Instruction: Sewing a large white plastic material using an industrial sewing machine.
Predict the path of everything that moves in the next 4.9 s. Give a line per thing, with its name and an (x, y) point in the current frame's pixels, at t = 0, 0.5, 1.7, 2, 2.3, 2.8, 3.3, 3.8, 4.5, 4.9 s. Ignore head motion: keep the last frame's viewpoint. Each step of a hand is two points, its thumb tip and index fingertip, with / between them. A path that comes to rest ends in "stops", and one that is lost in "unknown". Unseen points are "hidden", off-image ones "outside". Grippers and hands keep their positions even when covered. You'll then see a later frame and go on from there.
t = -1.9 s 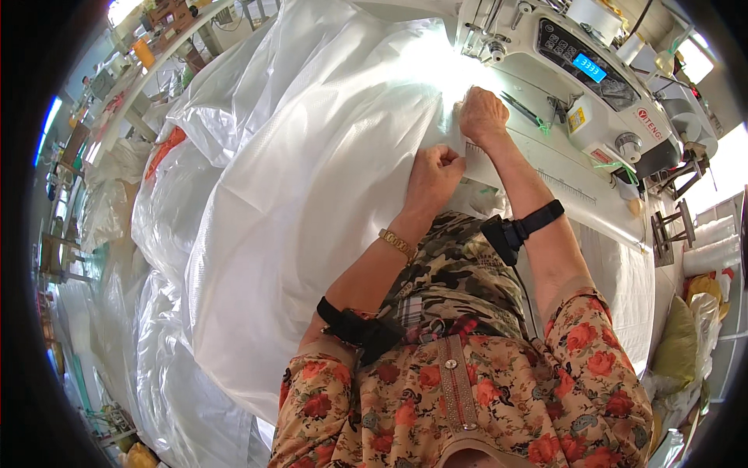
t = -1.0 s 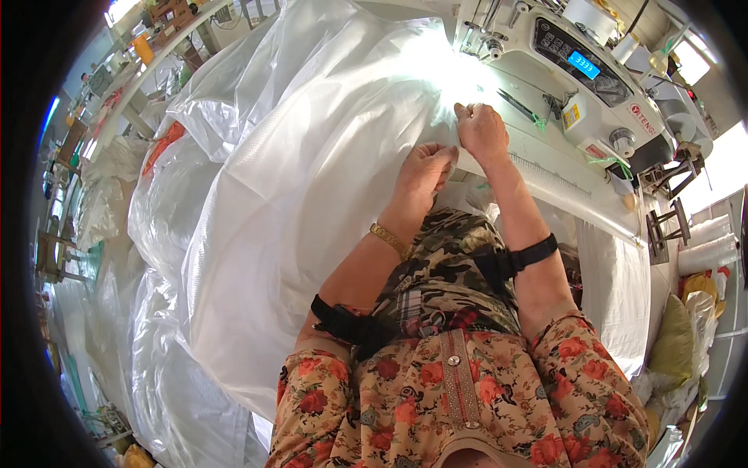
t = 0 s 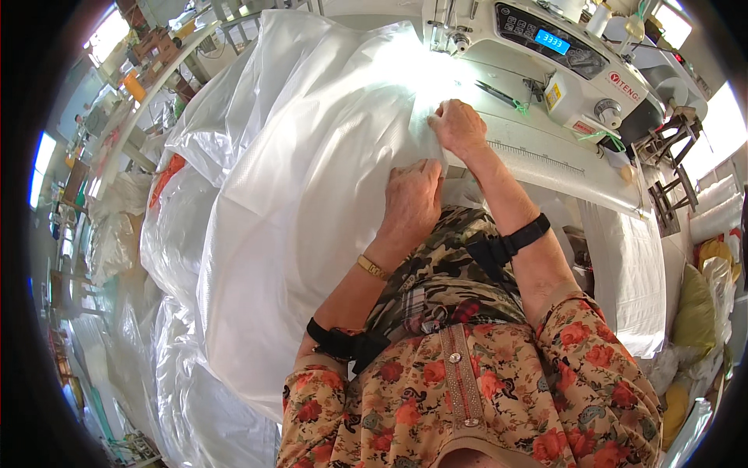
large white plastic sheet: (304, 197) (298, 191) (290, 185) (297, 165) (290, 155) (293, 178) (294, 180) (295, 169) (303, 147) (303, 142)
left hand: (441, 177)/(434, 181) (419, 185)/(422, 181) (409, 145)/(409, 130) (399, 133)/(402, 120) (396, 110)/(397, 99) (419, 135)/(417, 125) (420, 134)/(419, 138) (418, 115)/(418, 115) (416, 109)/(419, 105) (416, 108)/(417, 104)
right hand: (432, 122)/(439, 122) (440, 126)/(446, 120) (438, 144)/(437, 144) (433, 136)/(429, 134) (425, 118)/(421, 117) (428, 100)/(434, 98) (429, 109)/(436, 112) (437, 102)/(435, 98) stops

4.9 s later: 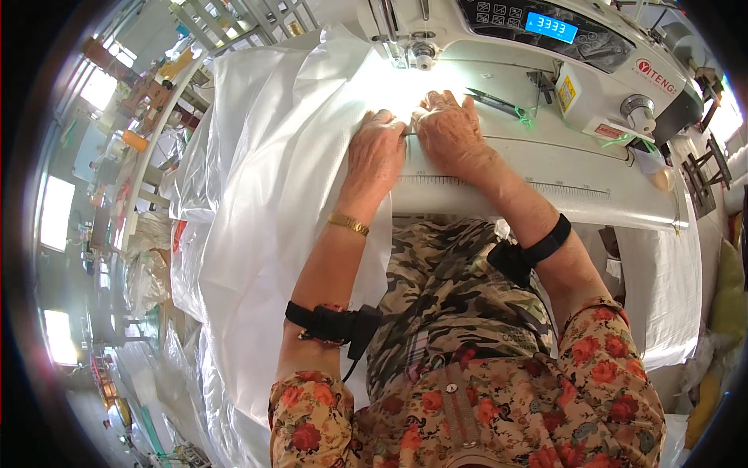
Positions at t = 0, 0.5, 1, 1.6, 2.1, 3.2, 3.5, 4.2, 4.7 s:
large white plastic sheet: (280, 205) (280, 211) (308, 205) (312, 185) (276, 259) (257, 270) (200, 261) (230, 293) (293, 270)
left hand: (396, 137)/(398, 132) (400, 131)/(399, 124) (224, 121)/(219, 108) (262, 141)/(264, 149) (162, 287)/(142, 279) (272, 366)/(258, 355) (174, 359)/(164, 352) (144, 368)/(137, 366) (380, 256)/(368, 237)
right hand: (424, 126)/(423, 119) (421, 128)/(421, 117) (430, 131)/(422, 104) (417, 128)/(414, 121) (442, 135)/(440, 130) (352, 275)/(354, 259) (354, 231)/(363, 213) (363, 303)/(363, 304) (422, 104)/(425, 106)

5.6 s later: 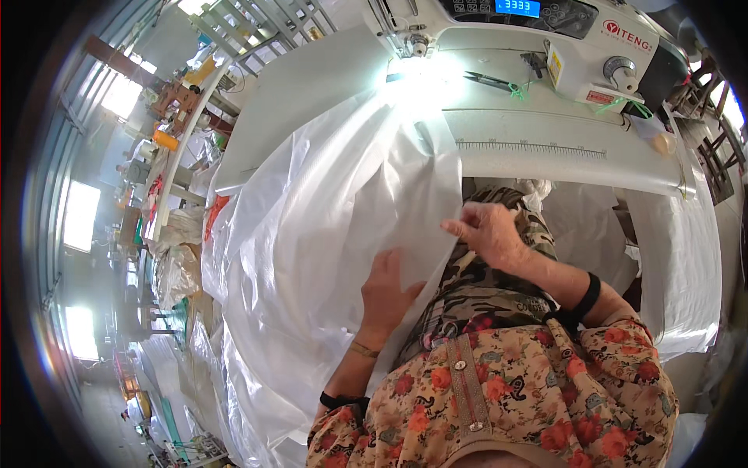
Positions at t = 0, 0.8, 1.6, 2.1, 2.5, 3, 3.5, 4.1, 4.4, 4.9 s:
large white plastic sheet: (339, 240) (346, 246) (348, 245) (343, 248) (352, 249) (355, 252) (354, 245) (355, 241) (352, 240) (349, 247)
left hand: (417, 281)/(399, 246) (330, 262)/(291, 248) (218, 251)/(214, 222) (204, 244)/(208, 225) (245, 233)/(244, 226) (357, 251)/(360, 252) (382, 237)/(377, 240) (395, 250)/(402, 255) (392, 246)/(393, 255) (415, 233)/(412, 242)
right hand: (444, 224)/(467, 228) (473, 242)/(480, 238) (354, 232)/(342, 225) (357, 209)/(353, 186) (370, 336)/(376, 339) (394, 298)/(398, 293) (419, 248)/(419, 248) (401, 302)/(405, 288) (446, 258)/(446, 236) (469, 243)/(456, 246)

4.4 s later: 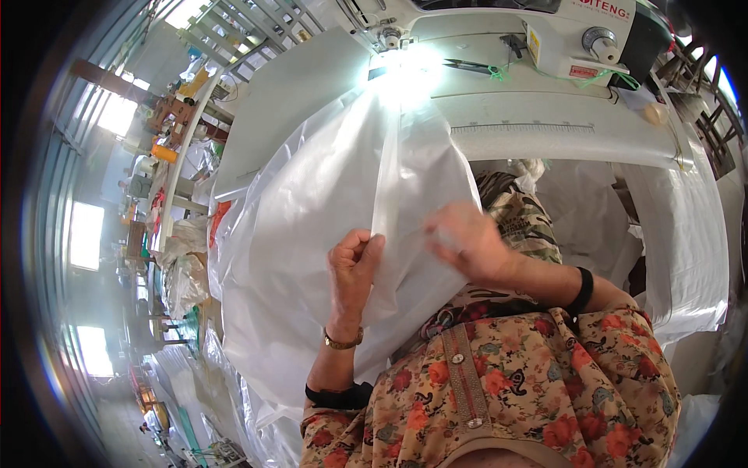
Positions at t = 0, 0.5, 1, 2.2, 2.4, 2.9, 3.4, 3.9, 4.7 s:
large white plastic sheet: (339, 234) (334, 241) (327, 242) (327, 230) (310, 213) (323, 218) (332, 215) stops
left hand: (378, 238)/(380, 246) (396, 222)/(394, 231) (418, 234)/(414, 239) (374, 239)/(369, 245) (363, 227)/(359, 229) (390, 252)/(381, 252) (333, 114)/(331, 111) (339, 117)/(332, 107) (355, 94)/(352, 96)
right hand: (434, 246)/(431, 223) (455, 229)/(443, 233) (435, 261)/(445, 254) (415, 201)/(418, 188) (314, 238)/(314, 227) (415, 190)/(404, 169) (416, 183)/(412, 170) (418, 184)/(414, 172) (413, 184)/(409, 176)

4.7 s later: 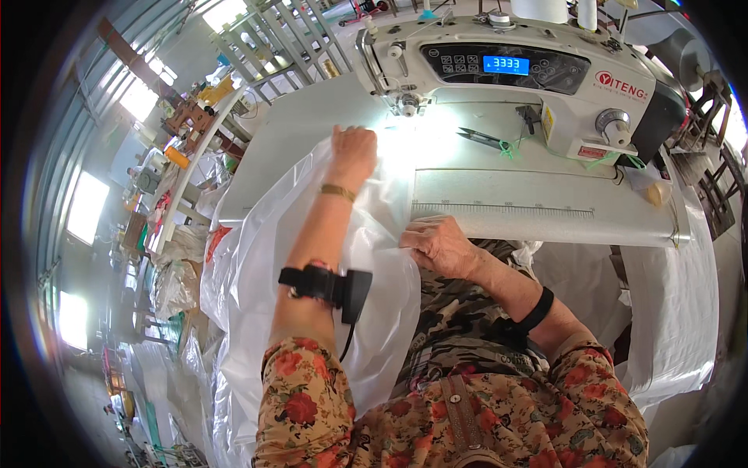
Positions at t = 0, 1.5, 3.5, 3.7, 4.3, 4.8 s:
large white plastic sheet: (327, 269) (319, 254) (321, 272) (320, 269) (320, 294) (324, 309)
left hand: (368, 148)/(365, 149) (407, 160)/(407, 155) (414, 155)/(413, 141) (413, 154)/(411, 142) (410, 310)/(391, 311) (407, 339)/(394, 328)
right hand: (412, 252)/(410, 244) (415, 137)/(416, 137) (430, 152)/(431, 150) (428, 153)/(431, 151) (426, 310)/(433, 305) (413, 347)/(409, 345)

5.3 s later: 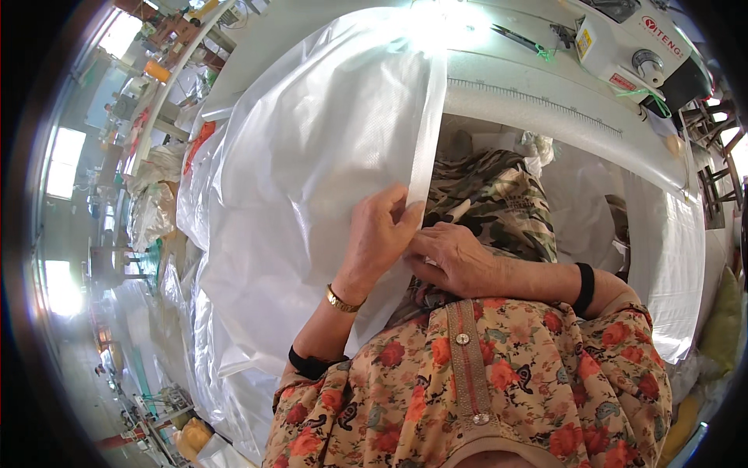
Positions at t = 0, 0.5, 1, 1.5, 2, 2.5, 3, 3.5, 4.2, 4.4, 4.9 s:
large white plastic sheet: (316, 187) (312, 163) (302, 173) (320, 181) (320, 189) (326, 188) (326, 185) (324, 182) (325, 169) (323, 170) (328, 190)
left hand: (420, 202)/(399, 216) (404, 207)/(401, 203) (418, 221)/(413, 220) (437, 218)/(430, 220) (459, 217)/(452, 216) (467, 227)/(465, 221) (471, 221)/(465, 219) (455, 200)/(449, 198) (450, 163)/(448, 160) (458, 156)/(452, 152) (383, 255)/(368, 236)
right hand: (413, 260)/(413, 251) (373, 190)/(369, 170) (453, 61)/(460, 75) (446, 33)/(463, 33) (462, 29)/(466, 28) (459, 35)/(466, 38) (462, 45)/(464, 49) (458, 41)/(465, 42) (456, 38)/(456, 42) (459, 37)/(458, 36) (443, 235)/(435, 218)

